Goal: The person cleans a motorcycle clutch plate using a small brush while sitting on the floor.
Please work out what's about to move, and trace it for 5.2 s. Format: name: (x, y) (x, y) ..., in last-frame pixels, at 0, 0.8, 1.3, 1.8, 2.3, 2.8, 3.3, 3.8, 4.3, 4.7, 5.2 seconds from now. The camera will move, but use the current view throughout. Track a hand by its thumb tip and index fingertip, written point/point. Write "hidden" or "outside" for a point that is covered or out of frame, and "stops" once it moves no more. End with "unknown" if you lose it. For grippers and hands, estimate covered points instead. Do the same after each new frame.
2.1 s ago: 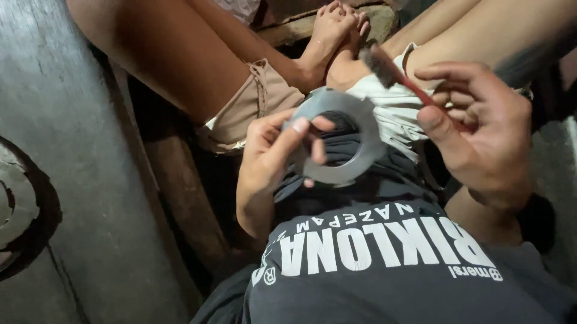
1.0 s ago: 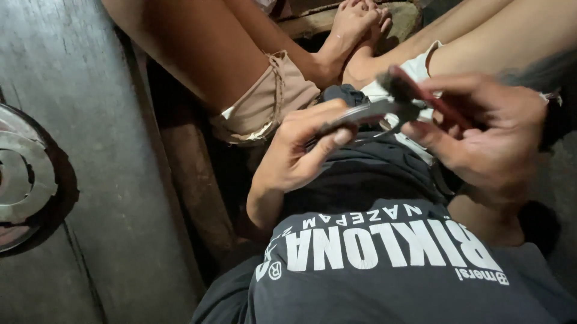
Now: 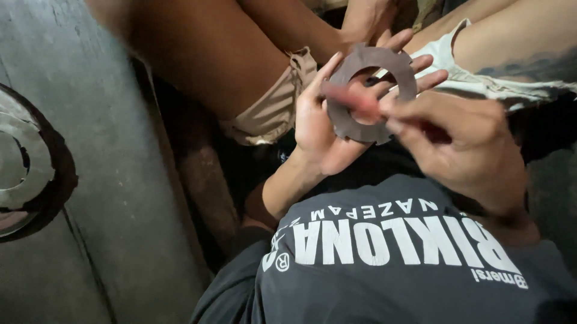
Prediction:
steel clutch plate: (371, 94) (373, 113) (379, 112) (340, 92) (350, 99) (335, 86) (325, 86) (321, 82) (323, 84) (329, 82) (310, 86)
small red-handled brush: (383, 109) (402, 113) (415, 92) (419, 136) (432, 92) (407, 131) (407, 122) (401, 121) (404, 123) (411, 120) (445, 123)
left hand: (342, 57)/(399, 29) (349, 70)/(405, 60) (346, 74)/(389, 78) (298, 43)/(367, 15) (309, 64)/(379, 25) (295, 57)/(356, 13) (282, 63)/(338, 15) (276, 64)/(328, 10) (278, 64)/(331, 10) (281, 60)/(326, 38) (262, 69)/(309, 3)
right hand: (395, 127)/(392, 110) (413, 128)/(412, 114) (429, 107)/(429, 92) (436, 156)/(428, 140) (442, 102)/(446, 88) (421, 150)/(420, 138) (422, 141)/(415, 126) (414, 139)/(409, 125) (421, 142)/(414, 128) (426, 135)/(418, 125) (457, 142)/(458, 125)

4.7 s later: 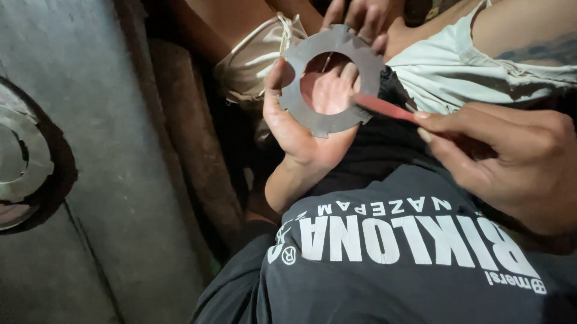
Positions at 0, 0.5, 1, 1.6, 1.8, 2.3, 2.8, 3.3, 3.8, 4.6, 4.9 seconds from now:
steel clutch plate: (330, 82) (311, 86) (314, 87) (318, 87) (313, 87) (322, 91) (318, 95) (325, 94) (334, 100) stops
small red-handled brush: (417, 119) (453, 121) (403, 120) (410, 124) (406, 126) (408, 111) (410, 130) (419, 124) (421, 120) (428, 120) (423, 122)
left hand: (280, 60)/(325, 36) (260, 70)/(310, 0) (262, 77)/(314, 5) (269, 72)/(324, 12) (263, 71)/(316, 11) (273, 74)/(330, 16) (274, 75)/(325, 26) (285, 68)/(338, 28) (299, 71)/(353, 37) (298, 71)/(355, 34) (298, 70)/(357, 32)
right hand: (433, 134)/(425, 124) (466, 141)/(467, 123) (415, 136)/(413, 125) (427, 142)/(420, 132) (426, 146)/(416, 132) (422, 130)/(418, 118) (430, 150)/(426, 139) (431, 142)/(434, 137) (431, 139)/(423, 126) (444, 140)/(437, 128) (441, 147)/(432, 132)

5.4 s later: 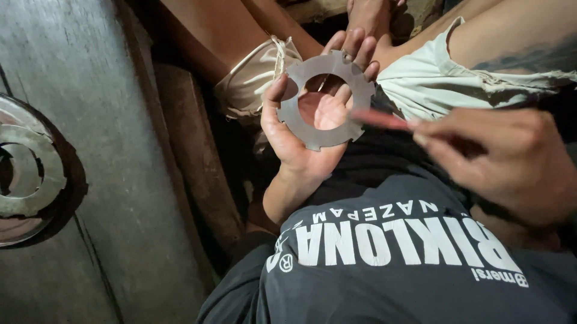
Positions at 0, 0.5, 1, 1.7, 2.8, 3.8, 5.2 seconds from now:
steel clutch plate: (326, 101) (320, 103) (313, 102) (306, 105) (338, 107) (337, 106) (304, 96)
small red-handled brush: (410, 126) (398, 104) (394, 109) (380, 109) (369, 97) (369, 88) (364, 137)
left hand: (284, 76)/(342, 33) (277, 88)/(326, 32) (268, 92)/(314, 30) (256, 96)/(300, 31) (291, 67)/(357, 35) (303, 75)/(353, 38) (260, 75)/(294, 41)
right hand: (431, 144)/(421, 133) (412, 121)/(409, 114) (411, 128)/(402, 114) (399, 127)/(392, 116) (391, 113)/(381, 97) (375, 107)/(374, 96) (377, 152)/(365, 138)

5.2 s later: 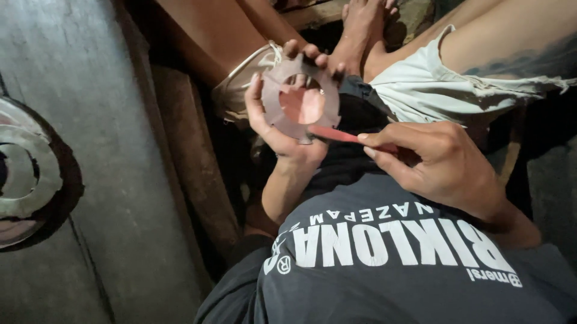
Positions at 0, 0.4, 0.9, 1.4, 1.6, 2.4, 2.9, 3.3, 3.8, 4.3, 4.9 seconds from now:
steel clutch plate: (302, 98) (311, 98) (337, 106) (338, 108) (340, 108) (325, 103) (316, 99) (315, 99) (322, 100) (314, 97) (327, 99)
small red-handled brush: (361, 140) (355, 138) (349, 123) (363, 114) (367, 101) (367, 134) (373, 135) (375, 135) (356, 134) (359, 137) (365, 126)
left hand: (258, 76)/(293, 43) (270, 70)/(310, 42) (306, 67)/(355, 55) (308, 67)/(354, 52) (315, 69)/(364, 56) (293, 64)/(337, 45) (281, 64)/(320, 45) (279, 66)/(316, 44) (284, 69)/(324, 47) (277, 63)/(314, 40) (286, 63)/(330, 39)
right hand: (373, 155)/(362, 140) (367, 156)/(358, 142) (360, 135)/(354, 123) (371, 128)/(364, 115) (377, 116)/(377, 104) (384, 150)/(370, 134) (386, 151)/(378, 136) (387, 153)/(379, 138) (370, 150)/(360, 136) (375, 153)/(363, 138) (376, 144)/(371, 129)

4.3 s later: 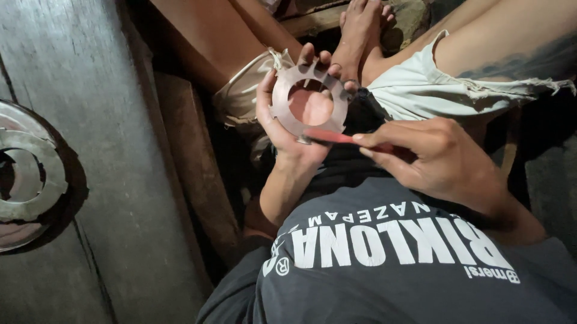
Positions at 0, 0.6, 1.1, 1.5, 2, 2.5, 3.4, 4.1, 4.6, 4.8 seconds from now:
steel clutch plate: (310, 102) (323, 104) (320, 104) (323, 105) (326, 110) (310, 110) (305, 108) (322, 110) (306, 108) (324, 114)
small red-handled brush: (355, 140) (360, 130) (369, 142) (359, 143) (348, 137) (367, 151) (388, 133) (370, 84) (363, 93) (365, 89)
left hand: (274, 70)/(309, 47) (282, 70)/(325, 47) (280, 74)/(321, 48) (287, 75)/(324, 50) (289, 80)/(326, 57) (271, 80)/(301, 64) (260, 83)/(298, 50) (281, 80)/(339, 30) (263, 78)/(318, 32) (289, 78)/(352, 41)
right hand: (371, 156)/(359, 141) (372, 147)/(366, 132) (382, 161)/(374, 144) (375, 161)/(366, 151) (363, 154)/(352, 146) (385, 170)/(371, 151) (406, 152)/(398, 137) (378, 97)/(375, 87) (374, 110)/(370, 98) (375, 105)/(373, 96)

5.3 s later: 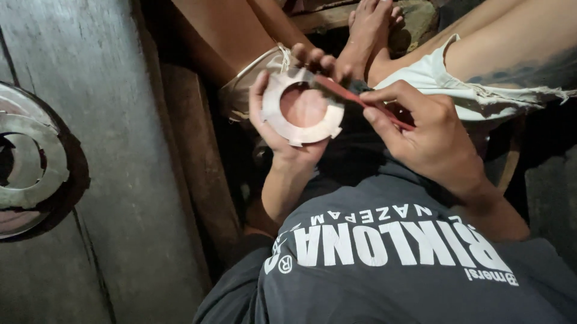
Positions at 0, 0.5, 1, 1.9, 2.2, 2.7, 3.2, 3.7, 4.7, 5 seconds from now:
steel clutch plate: (303, 105) (278, 109) (294, 101) (299, 105) (301, 106) (307, 111) (313, 112) (298, 105) (296, 111) (295, 109)
small red-handled brush: (363, 101) hidden hidden (372, 135) (372, 145) (387, 132) (383, 98) (376, 129) (388, 115) (390, 108)
left hand: (265, 73)/(299, 49) (234, 81)/(261, 54) (253, 72)/(288, 35) (259, 72)/(310, 28) (261, 74)/(306, 29) (265, 75)/(316, 27) (273, 72)/(339, 19) (259, 69)/(313, 19) (253, 82)/(302, 25) (253, 80)/(300, 23)
right hand: (371, 117)/(366, 101) outside outside/(364, 27) (379, 148)/(372, 131) (378, 156)/(370, 142) (400, 143)/(393, 138) (396, 108)/(392, 97) (390, 143)/(384, 131) (398, 122)/(389, 111) (401, 116)/(396, 106)

